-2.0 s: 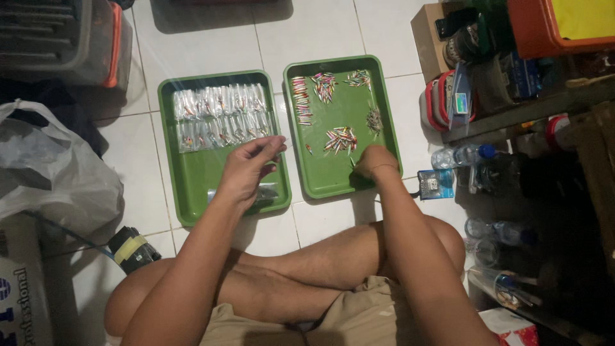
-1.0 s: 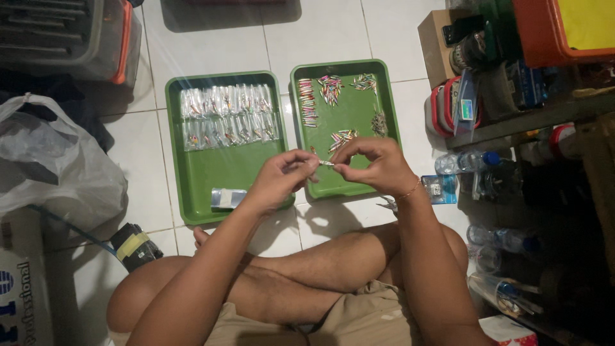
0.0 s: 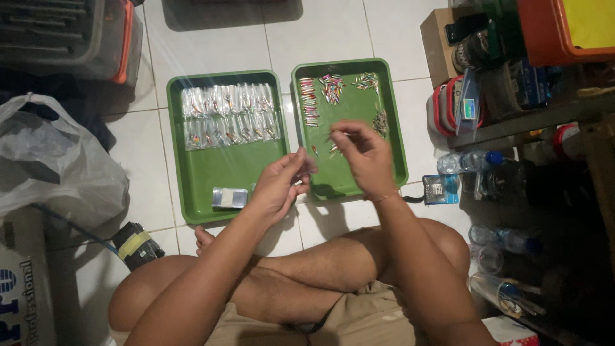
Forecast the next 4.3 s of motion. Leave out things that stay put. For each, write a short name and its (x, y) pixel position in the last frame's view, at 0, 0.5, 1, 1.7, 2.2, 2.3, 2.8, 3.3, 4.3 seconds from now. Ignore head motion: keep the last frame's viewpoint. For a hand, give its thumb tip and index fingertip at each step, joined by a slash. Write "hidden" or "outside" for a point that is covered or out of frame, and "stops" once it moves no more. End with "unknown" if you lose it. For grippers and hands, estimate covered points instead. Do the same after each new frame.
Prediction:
small clear plastic bag: (307, 166) (306, 160) (304, 157) (306, 160) (313, 175) (314, 177) (312, 171) (307, 163) (303, 158)
small metal fishing lure: (329, 137) (322, 150) (313, 154) (313, 155) (320, 158) (321, 161) (320, 160) (317, 153) (310, 152)
left hand: (302, 151)/(310, 160) (296, 148)/(303, 157) (302, 148)/(304, 154) (318, 163)/(315, 152) (318, 165)/(322, 162) (319, 168)/(328, 166) (315, 162)/(324, 163) (296, 145)/(312, 159) (285, 141)/(308, 148)
right hand: (333, 135)/(332, 127) (331, 147)/(332, 141) (324, 152)/(320, 149) (324, 152)/(322, 146) (325, 149)/(325, 141) (326, 149)/(323, 142) (323, 147)/(324, 139) (321, 146)/(326, 137) (317, 148)/(315, 140)

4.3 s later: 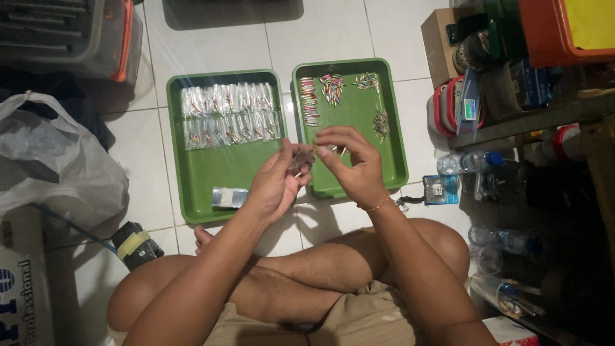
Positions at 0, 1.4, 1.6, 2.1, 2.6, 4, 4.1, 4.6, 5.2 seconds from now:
small clear plastic bag: (303, 158) (311, 158) (314, 158) (312, 158) (309, 159) hidden hidden hidden (195, 165)
small metal fishing lure: (310, 152) (316, 156) (318, 157) (315, 158) (311, 159) hidden hidden hidden (196, 168)
left hand: (285, 141)/(308, 148) (317, 166)/(307, 154) (320, 168)/(309, 153) (308, 154)/(306, 148) (308, 154)/(306, 148) (85, 117)/(93, 108) (93, 115)/(102, 107) (154, 117)/(162, 111) (264, 179)/(260, 159)
right hand: (317, 148)/(315, 140) (319, 150)/(318, 142) (323, 145)/(322, 139) (321, 147)/(323, 140) (318, 147)/(318, 140) (248, 197)/(260, 191) (274, 188)/(264, 182) (272, 187)/(273, 186) (272, 184)/(270, 178)

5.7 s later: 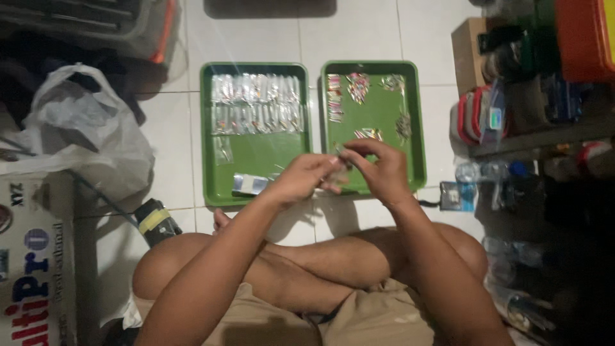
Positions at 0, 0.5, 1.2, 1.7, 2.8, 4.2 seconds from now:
small clear plastic bag: (337, 161) (335, 161) (329, 171) (328, 169) (306, 142) (321, 148)
small metal fishing lure: hidden hidden hidden hidden (367, 148) (352, 147)
left hand: (337, 160)/(343, 160) (329, 157)/(340, 149) (331, 152)/(349, 173) (329, 159)/(331, 184) (314, 141)/(308, 132) (326, 146)/(331, 136)
right hand: (341, 155)/(345, 145) (341, 149)/(341, 146) (330, 173)/(335, 174) (322, 180)/(328, 179) (367, 153)/(369, 156) (354, 157)/(346, 136)

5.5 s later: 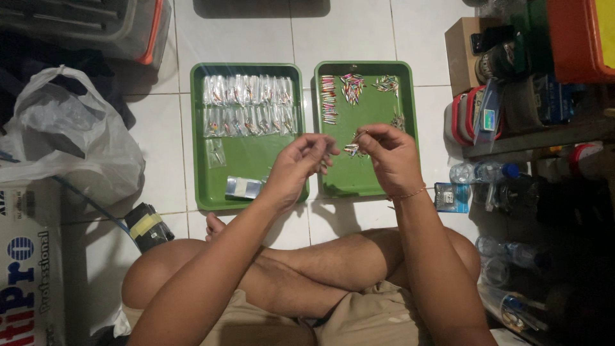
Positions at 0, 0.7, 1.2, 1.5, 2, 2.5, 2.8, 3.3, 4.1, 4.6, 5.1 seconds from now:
small clear plastic bag: (324, 156) (333, 153) (333, 151) (332, 152) (329, 153) (332, 152) (334, 150) (311, 144) hidden hidden hidden
small metal fishing lure: (357, 136) (354, 140) (341, 145) (339, 149) (336, 149) (337, 150) (336, 149) hidden hidden hidden hidden
left hand: (322, 142)/(331, 140) (326, 145)/(341, 146) (323, 144)/(340, 144) (322, 144)/(340, 146) (325, 143)/(341, 147) (332, 161)/(334, 157) (330, 154)/(331, 150) (305, 149)/(304, 146) (155, 96)/(166, 93) (189, 98)/(194, 93) (235, 124)/(233, 117)
right hand: (360, 139)/(360, 130) (354, 142)/(359, 132) (343, 148)/(345, 139) (349, 145)/(347, 141) (348, 150)/(341, 147) (348, 140)/(355, 121) (342, 142)/(345, 129) (315, 133)/(316, 126) (220, 165)/(221, 152) (288, 184)/(288, 173) (291, 175)/(285, 177)

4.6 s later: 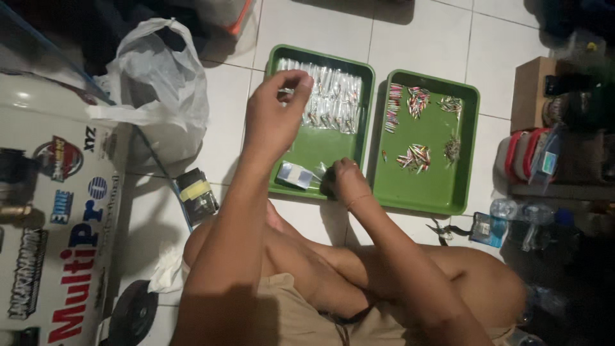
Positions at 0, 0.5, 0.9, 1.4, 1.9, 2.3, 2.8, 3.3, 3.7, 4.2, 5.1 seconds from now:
small clear plastic bag: hidden hidden (361, 166) (409, 187) (413, 184) (410, 188) (408, 181) (402, 185) (410, 189) (400, 187) (399, 170)
left hand: (308, 79)/(308, 74) (333, 113)/(328, 106) (360, 174)/(360, 169) (411, 173)/(415, 175) (410, 170)/(421, 176) (416, 186)/(411, 181) (402, 172)/(407, 169) (396, 171)/(401, 167) (412, 174)/(416, 193) (408, 175)/(403, 198) (414, 168)/(406, 169)
right hand: (334, 181)/(337, 170) (344, 172)/(337, 173) (370, 173)/(359, 165) (419, 178)/(419, 176) (419, 175)/(420, 170) (431, 171)/(428, 169) (421, 174)/(423, 165) (422, 171)/(420, 167) (417, 187)/(418, 189) (401, 194)/(402, 195) (454, 162)/(457, 162)

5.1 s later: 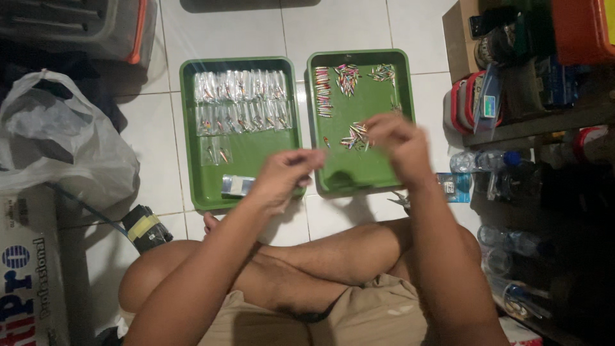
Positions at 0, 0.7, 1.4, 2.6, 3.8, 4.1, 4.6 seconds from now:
small clear plastic bag: (312, 160) (291, 138) (284, 134) (314, 145) (333, 161) stops
small metal fishing lure: hidden hidden hidden (367, 130) (344, 141) (340, 144) (340, 144)
left hand: (322, 156)/(323, 156) (292, 132)/(294, 127) (277, 123)/(292, 130) (311, 141)/(323, 141) (329, 152)/(343, 154) (329, 153)/(344, 158) (326, 152)/(341, 161)
right hand: (368, 137)/(370, 136) (355, 156)/(351, 155) (356, 159)/(357, 157) (368, 135)/(369, 124) (345, 150)/(346, 142) (344, 151)/(343, 144) (342, 148)/(344, 139)

